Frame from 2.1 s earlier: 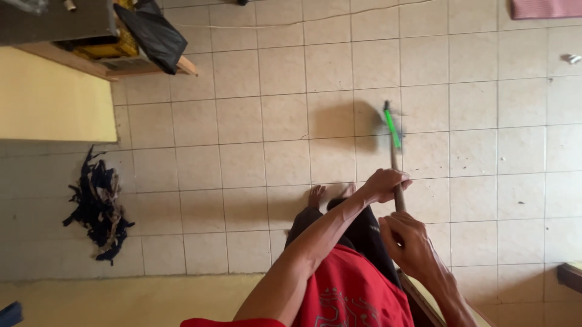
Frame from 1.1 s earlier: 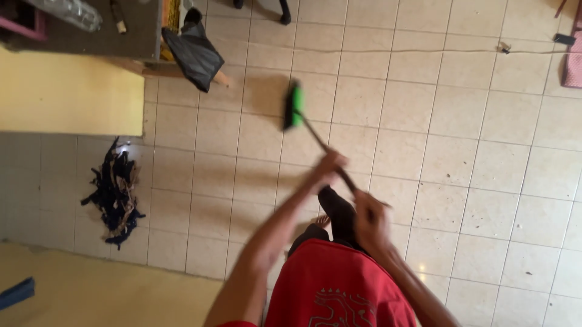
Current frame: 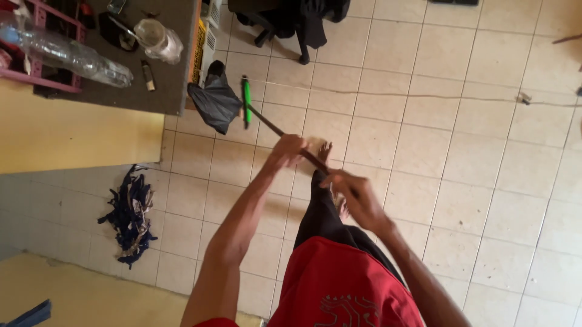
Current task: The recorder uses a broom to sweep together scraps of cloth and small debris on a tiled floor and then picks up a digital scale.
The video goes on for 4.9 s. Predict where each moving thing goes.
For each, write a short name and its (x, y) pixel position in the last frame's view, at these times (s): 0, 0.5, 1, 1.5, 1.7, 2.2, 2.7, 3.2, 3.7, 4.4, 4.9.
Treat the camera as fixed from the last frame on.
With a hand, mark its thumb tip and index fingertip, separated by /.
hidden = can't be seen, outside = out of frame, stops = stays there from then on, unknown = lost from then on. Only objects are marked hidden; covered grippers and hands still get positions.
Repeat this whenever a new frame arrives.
broom with green head: (247, 104) (232, 47) (223, 36) (326, 65) (379, 73) (304, 31) outside (301, 47) (359, 2) (412, 44) outside
left hand: (312, 151)/(303, 154) (298, 120)/(289, 126) (281, 113)/(274, 105) (394, 152)/(402, 150) (423, 155)/(436, 150) (403, 91)/(394, 97) (289, 66)/(281, 69) (367, 131)/(364, 135) (392, 129)/(390, 128) (431, 149)/(426, 149) (372, 93)/(371, 93)
right hand: (339, 178)/(330, 184) (306, 136)/(306, 123) (284, 110)/(286, 104) (414, 160)/(413, 156) (441, 155)/(449, 157) (462, 133)/(462, 114) (298, 79)/(297, 64) (393, 128)/(392, 128) (414, 137)/(419, 127) (463, 148)/(467, 144) (420, 84)/(422, 80)

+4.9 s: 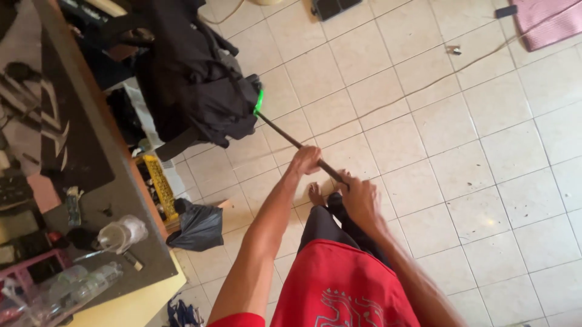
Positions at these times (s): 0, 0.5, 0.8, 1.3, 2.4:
broom with green head: (258, 102) (397, 122) (371, 86) outside outside
left hand: (316, 165)/(316, 167) (429, 198)/(423, 195) (413, 172)/(421, 170) (291, 83)/(289, 82) (363, 66)/(364, 63)
right hand: (343, 184)/(343, 176) (453, 227)/(457, 218) (445, 208)/(446, 188) (307, 85)/(306, 71) (370, 38)/(377, 30)

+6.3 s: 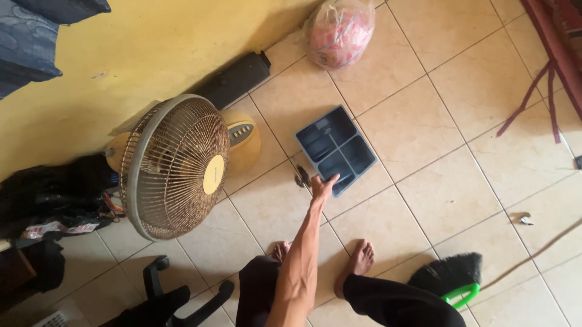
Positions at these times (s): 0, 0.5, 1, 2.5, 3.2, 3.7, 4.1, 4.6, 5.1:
broom with green head: hidden hidden (413, 270) (362, 292) outside (340, 262) hidden outside (505, 96)
dark square tray with compartments: (336, 150) (330, 207) outside outside outside outside outside outside outside
clump of dust and hair: (302, 177) (302, 177) (302, 177) (430, 249) (451, 273) (464, 288) stops
left hand: (339, 174)/(333, 173) (332, 218)/(328, 217) outside outside outside outside outside outside outside/(296, 322)

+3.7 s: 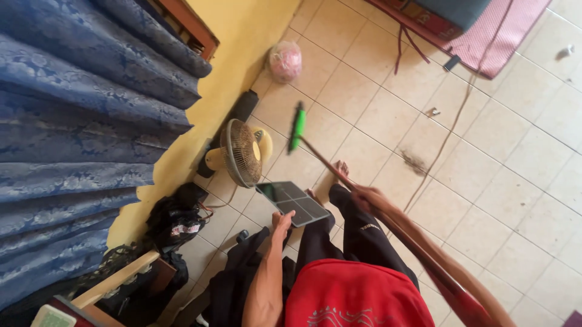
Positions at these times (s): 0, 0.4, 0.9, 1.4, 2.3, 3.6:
broom with green head: (297, 129) (297, 108) (397, 136) (326, 63) (380, 29) outside
dark square tray with compartments: (292, 203) (287, 209) (298, 180) (306, 162) (322, 87) (302, 61)
left hand: (295, 211)/(291, 213) (291, 215)/(288, 216) (300, 189)/(296, 192) (309, 169)/(303, 173) (320, 95)/(312, 96) (300, 68)/(294, 71)
right hand: (357, 189)/(357, 199) (363, 173)/(353, 164) (447, 210)/(440, 211) (371, 137)/(366, 137) (428, 150)/(422, 143) (389, 57)/(383, 56)

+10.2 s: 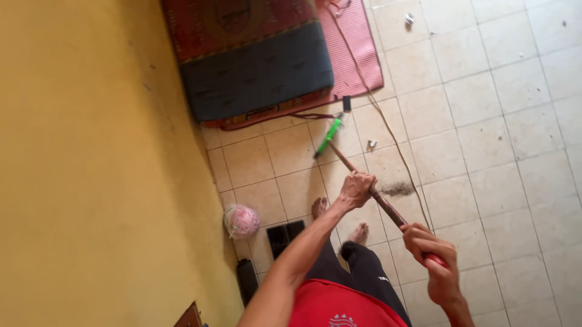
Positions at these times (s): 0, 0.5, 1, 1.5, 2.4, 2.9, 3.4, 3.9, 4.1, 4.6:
broom with green head: (329, 136) (386, 141) (373, 168) (471, 173) (565, 209) (511, 269) (547, 213) (519, 265) (541, 205) outside
left hand: (376, 184)/(370, 187) (408, 192)/(403, 193) (409, 211)/(401, 216) (490, 236)/(472, 237) (537, 277)/(525, 278) (453, 309)/(449, 302) (450, 286)/(443, 277) (427, 295)/(422, 281) (436, 266)/(428, 256) (488, 218)/(481, 212)
right hand: (419, 260)/(426, 256) (430, 264)/(434, 257) (478, 295)/(464, 281) outside outside outside outside outside outside outside

